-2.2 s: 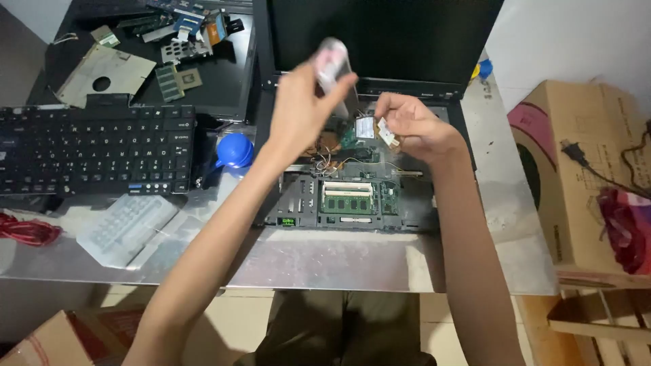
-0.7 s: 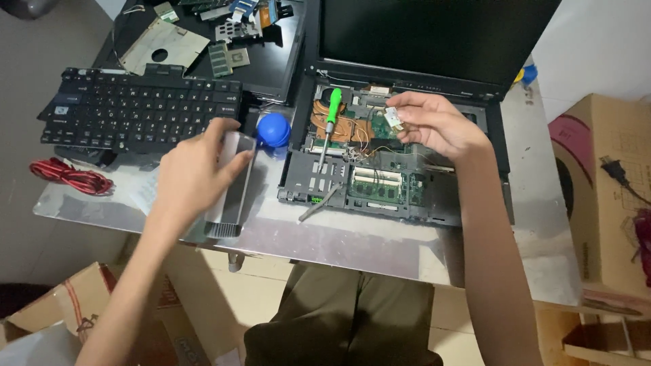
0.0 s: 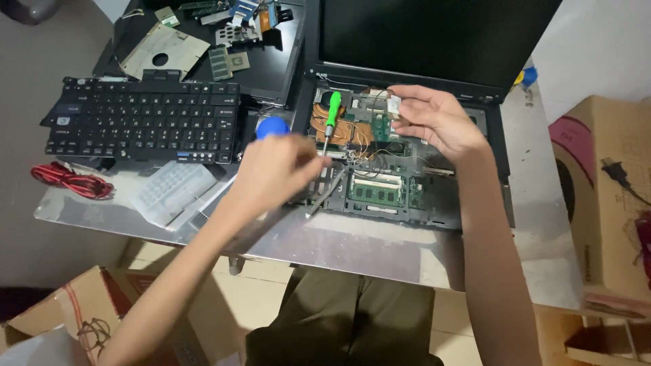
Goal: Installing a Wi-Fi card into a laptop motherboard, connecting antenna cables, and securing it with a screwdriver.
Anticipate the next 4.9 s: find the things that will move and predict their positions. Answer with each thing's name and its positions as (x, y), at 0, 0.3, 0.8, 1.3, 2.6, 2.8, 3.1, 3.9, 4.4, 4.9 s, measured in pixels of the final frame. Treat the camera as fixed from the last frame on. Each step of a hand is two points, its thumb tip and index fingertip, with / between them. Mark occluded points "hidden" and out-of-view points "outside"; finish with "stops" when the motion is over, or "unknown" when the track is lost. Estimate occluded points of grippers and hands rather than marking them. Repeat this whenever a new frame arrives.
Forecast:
Wi-Fi card with white label: (395, 108) (395, 109) (387, 118) (381, 121) (385, 122) (388, 120) (388, 109) stops
green-handled screwdriver: (331, 125) (333, 115) (355, 72) (358, 83) (369, 112) (370, 111) (360, 72) (387, 65) (394, 67) (396, 68)
left hand: (320, 165)/(314, 172) (343, 126)/(321, 118) (360, 75)/(353, 87) (364, 88)/(356, 91) (377, 127)/(377, 118) (380, 126)/(380, 117) (378, 71)/(373, 80) (380, 53)/(390, 57) (389, 58)/(392, 59) (394, 60)/(395, 61)
right hand: (399, 109)/(391, 90) (398, 108)/(401, 95) (389, 114)/(391, 110) (385, 117)/(388, 114) (401, 118)/(399, 109) (511, 101)/(517, 91) (532, 149)/(534, 148) (467, 105)/(460, 108) (458, 108)/(455, 104) (457, 106)/(451, 103)

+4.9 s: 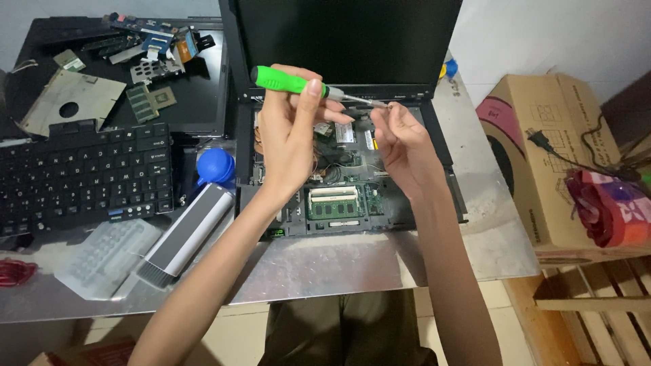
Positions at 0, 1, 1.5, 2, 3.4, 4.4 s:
green-handled screwdriver: (320, 89) (222, 53) (218, 54) (225, 55) (274, 81) (287, 86)
left hand: (316, 83)/(319, 82) (203, 42)/(214, 47) (198, 44)/(212, 48) (206, 45)/(218, 49) (282, 79)/(276, 78) (296, 86)/(287, 81)
right hand: (391, 110)/(385, 108) (325, 132)/(307, 119) (325, 119)/(328, 120) (322, 125)/(324, 121) stops

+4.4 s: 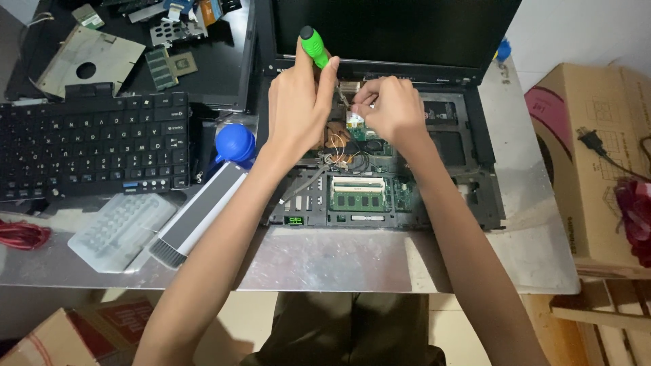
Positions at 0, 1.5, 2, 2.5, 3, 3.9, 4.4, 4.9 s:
green-handled screwdriver: (322, 60) (327, 62) (326, 61) (328, 60) (324, 59) (294, 47) (327, 83) (327, 89)
left hand: (333, 60)/(322, 54) (337, 64)/(320, 38) (337, 62)/(318, 33) (338, 63)/(318, 32) (335, 61)/(315, 33) (299, 39)/(302, 50) (344, 82)/(348, 77) (351, 95)/(346, 90)
right hand: (355, 108)/(356, 105) (361, 108)/(358, 108) (352, 110)/(359, 99) (360, 110)/(352, 110) (356, 110)/(354, 110) (347, 104)/(351, 107) (355, 91)/(347, 97) (355, 88)/(350, 97)

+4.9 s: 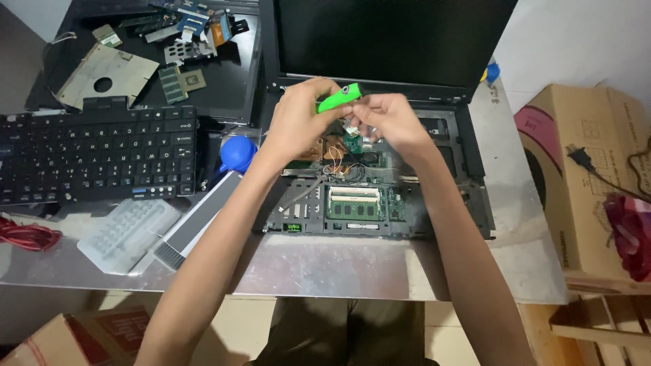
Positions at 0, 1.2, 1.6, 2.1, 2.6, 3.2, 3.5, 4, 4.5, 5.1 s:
Wi-Fi card with white label: (351, 128) (349, 120) (344, 114) (344, 112) (350, 127) (360, 123) (360, 123) (360, 124) (359, 125) (364, 120)
green-handled screwdriver: (324, 105) (320, 106) (314, 100) (312, 96) (320, 104) (277, 65) (277, 61) (301, 71) (306, 75) (321, 77)
left hand: (347, 111)/(342, 106) (336, 113)/(334, 112) (336, 106)/(333, 103) (336, 101)/(335, 97) (342, 111)/(335, 110) (290, 46)/(291, 69) (287, 44)/(290, 65) (315, 59)/(314, 79) (322, 64)/(319, 81) (339, 73)/(333, 78)
right hand: (351, 105)/(347, 112) (352, 112)/(351, 108) (344, 108)/(350, 104) (345, 106)/(348, 98) (344, 114)/(346, 109) (354, 109)/(354, 109) (357, 110)/(353, 109) (355, 109)/(352, 107) (353, 110)/(352, 108) (359, 106)/(353, 102)

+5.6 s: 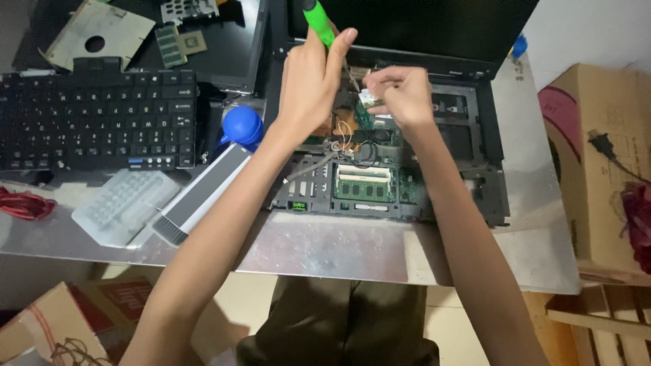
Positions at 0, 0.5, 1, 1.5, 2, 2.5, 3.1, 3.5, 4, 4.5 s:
green-handled screwdriver: (330, 40) (327, 41) (329, 46) (329, 44) (331, 44) (328, 44) (323, 39) (326, 43) (299, 28) (295, 25)
left hand: (350, 35)/(339, 42) (342, 37)/(336, 41) (343, 37)/(333, 39) (345, 40)/(337, 34) (347, 41)/(339, 39) (345, 41)/(336, 43) (339, 36)/(332, 43) (343, 39)/(333, 42) (304, 13)/(306, 28) (302, 14)/(304, 20)
right hand: (367, 84)/(363, 81) (369, 85)/(372, 77) (372, 84)/(373, 75) (367, 84)/(368, 81) (375, 88)/(368, 85) (360, 99)/(358, 91) (361, 97)/(358, 94) (359, 96)/(359, 95) (356, 94)/(358, 96) (365, 93)/(363, 90)

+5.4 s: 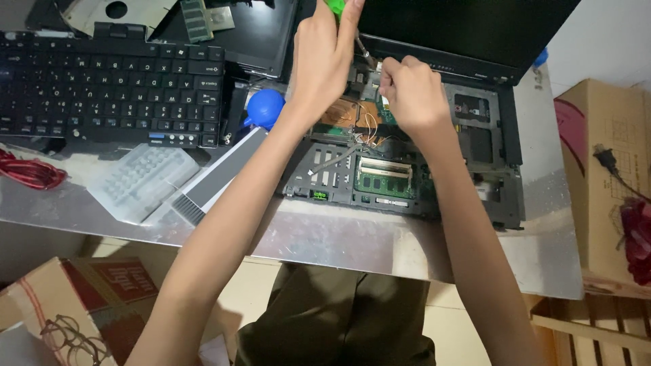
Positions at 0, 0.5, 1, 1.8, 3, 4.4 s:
Wi-Fi card with white label: (384, 100) hidden hidden hidden (405, 102) (401, 102)
green-handled screwdriver: (342, 15) (341, 15) (340, 15) (342, 16) (348, 18) (368, 33)
left hand: (354, 4)/(346, 23) (353, 3)/(346, 21) (353, 3)/(348, 15) (355, 3)/(351, 8) (365, 9)/(362, 17) (388, 29)/(382, 41)
right hand: (397, 84)/(389, 89) (397, 88)/(390, 88) (381, 90)/(394, 88) (386, 87)/(391, 73) (398, 99)/(407, 85) (400, 93)/(407, 90)

